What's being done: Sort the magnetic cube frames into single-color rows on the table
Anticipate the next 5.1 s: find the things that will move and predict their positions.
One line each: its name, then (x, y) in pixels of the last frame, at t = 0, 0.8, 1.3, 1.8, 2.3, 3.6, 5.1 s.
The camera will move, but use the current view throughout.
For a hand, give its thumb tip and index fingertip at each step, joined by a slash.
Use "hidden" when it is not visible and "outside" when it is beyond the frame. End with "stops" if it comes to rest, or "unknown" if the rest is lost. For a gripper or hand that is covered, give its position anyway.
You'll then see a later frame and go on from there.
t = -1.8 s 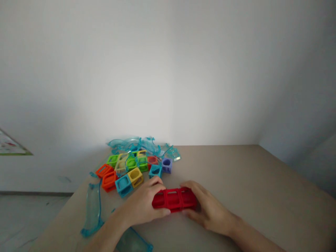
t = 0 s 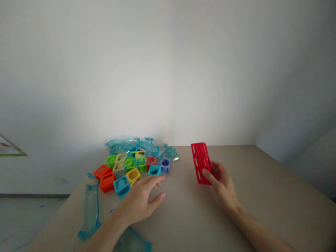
row of red cube frames: (202, 163) (212, 170) (212, 171) (216, 175) stops
left hand: (161, 193)/(164, 177) (162, 195)/(165, 187) (161, 192)/(165, 185) (110, 164)/(116, 158) (112, 180)/(117, 171) (108, 169)/(112, 167) unknown
right hand: (204, 168)/(206, 163) (213, 176)/(218, 167) (212, 177)/(218, 164) (186, 201)/(176, 190) (170, 207)/(160, 191) stops

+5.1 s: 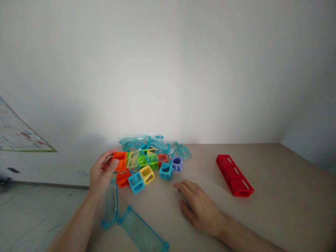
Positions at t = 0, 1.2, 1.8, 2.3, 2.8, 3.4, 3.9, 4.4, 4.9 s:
orange cube frame: (123, 178) (123, 178) (124, 179) (124, 180) (121, 177) (121, 172) (139, 180) (165, 191) (175, 209)
right hand: (185, 204)/(174, 188) (182, 207)/(176, 192) (182, 205)/(176, 191) (182, 207)/(176, 192) (182, 206)/(176, 191) (182, 206)/(176, 192) (182, 208)/(175, 193) (180, 213)/(174, 189) (179, 233)/(177, 193)

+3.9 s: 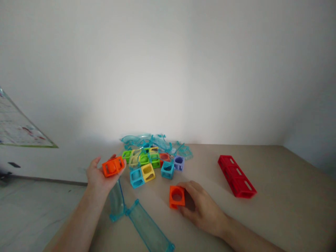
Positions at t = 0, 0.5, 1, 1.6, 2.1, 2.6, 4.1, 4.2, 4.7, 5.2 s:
orange cube frame: (177, 197) (178, 200) (174, 199) (177, 204) (177, 205) (178, 206) (168, 218) stops
orange cube frame: (140, 176) (168, 189) (178, 207) (179, 189) (176, 191) (178, 193) (168, 207) stops
orange cube frame: (165, 158) (165, 158) (165, 158) (165, 158) (165, 158) (165, 158) (165, 158) (165, 158) (169, 164) (171, 162)
blue cube frame: (167, 169) (167, 169) (167, 169) (167, 169) (167, 169) (167, 169) (159, 171) stops
right hand: (183, 206)/(176, 191) (181, 212)/(176, 188) (180, 231)/(179, 192) (185, 202)/(181, 181) (183, 205)/(179, 180) (183, 206)/(180, 183) (172, 171)/(169, 157) (169, 172)/(165, 158) (168, 168)/(170, 164) (172, 167)/(170, 167)

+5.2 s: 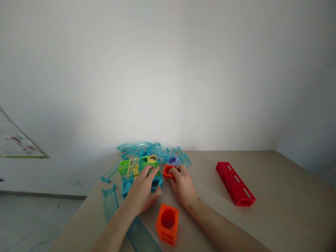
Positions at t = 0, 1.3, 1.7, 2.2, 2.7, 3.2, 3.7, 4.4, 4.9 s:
orange cube frame: (167, 234) (167, 234) (167, 234) (167, 234) (167, 234) (179, 224) (184, 224) (179, 215) (177, 215)
orange cube frame: (168, 220) (168, 220) (168, 220) (168, 220) (168, 220) (178, 210) (184, 214) (179, 204) (177, 202)
orange cube frame: (169, 172) (169, 187) (171, 186) (183, 197) (186, 193) (194, 199) (185, 200) (180, 190) (177, 187)
left hand: (156, 185)/(160, 168) (155, 189)/(166, 172) (155, 189)/(167, 175) (156, 189)/(166, 173) (163, 217)/(171, 194) (184, 225)/(181, 198) (181, 218)/(182, 196) (177, 204)/(176, 187) (176, 201)/(174, 186)
right hand: (170, 177)/(168, 176) (178, 190)/(164, 176) (181, 188)/(170, 174) (192, 201)/(180, 186) (189, 198)/(184, 188) (191, 208)/(194, 188) (187, 213)/(186, 189) (180, 208)/(178, 192) (179, 212)/(177, 188)

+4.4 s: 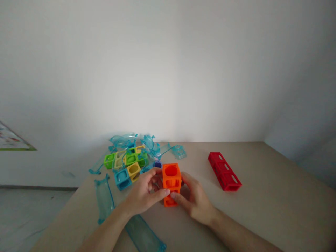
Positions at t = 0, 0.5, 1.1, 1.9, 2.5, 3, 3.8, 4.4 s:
orange cube frame: (171, 200) (169, 200) (173, 199) (181, 194) (171, 203) (173, 204) (203, 181) (204, 172)
orange cube frame: (172, 190) (169, 189) (170, 186) (174, 183) (170, 189) (170, 188) (201, 168) (202, 164)
orange cube frame: (172, 176) (169, 173) (167, 171) (166, 171) (168, 171) (167, 170) (198, 157) (199, 155)
left hand: (169, 190)/(169, 175) (168, 187)/(167, 174) (169, 185)/(167, 172) (170, 186)/(171, 170) (168, 184)/(166, 164) (168, 183)/(168, 167) (166, 177)/(168, 172) (172, 191)/(176, 187)
right hand: (172, 194)/(170, 180) (171, 198)/(170, 175) (174, 191)/(170, 166) (168, 201)/(179, 163) (169, 197)/(168, 172) (172, 195)/(171, 171) (199, 165)/(204, 161) (202, 167)/(208, 157)

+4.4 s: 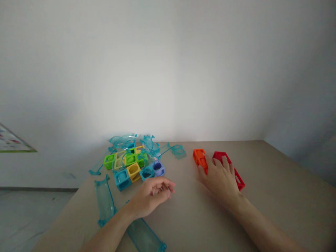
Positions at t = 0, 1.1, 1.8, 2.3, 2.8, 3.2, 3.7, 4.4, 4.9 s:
orange cube frame: (204, 172) (210, 176) stops
green cube frame: (109, 162) hidden (114, 167) stops
clear blue wavy track: (105, 201) (105, 201) (105, 201) (106, 202) (105, 186) (138, 210) (181, 200) (175, 200) (173, 197)
clear blue wavy track: (144, 235) (144, 235) (144, 235) (139, 220) (137, 203) (180, 194) (190, 187) (181, 188) (179, 190)
right hand: (202, 166)/(207, 156) (160, 197)/(149, 182) (157, 187)/(152, 182) (151, 218)/(152, 218) (151, 198)/(155, 206) (185, 189)/(182, 197) (187, 190)/(183, 194) (184, 192)/(178, 194) (184, 194)/(176, 198)

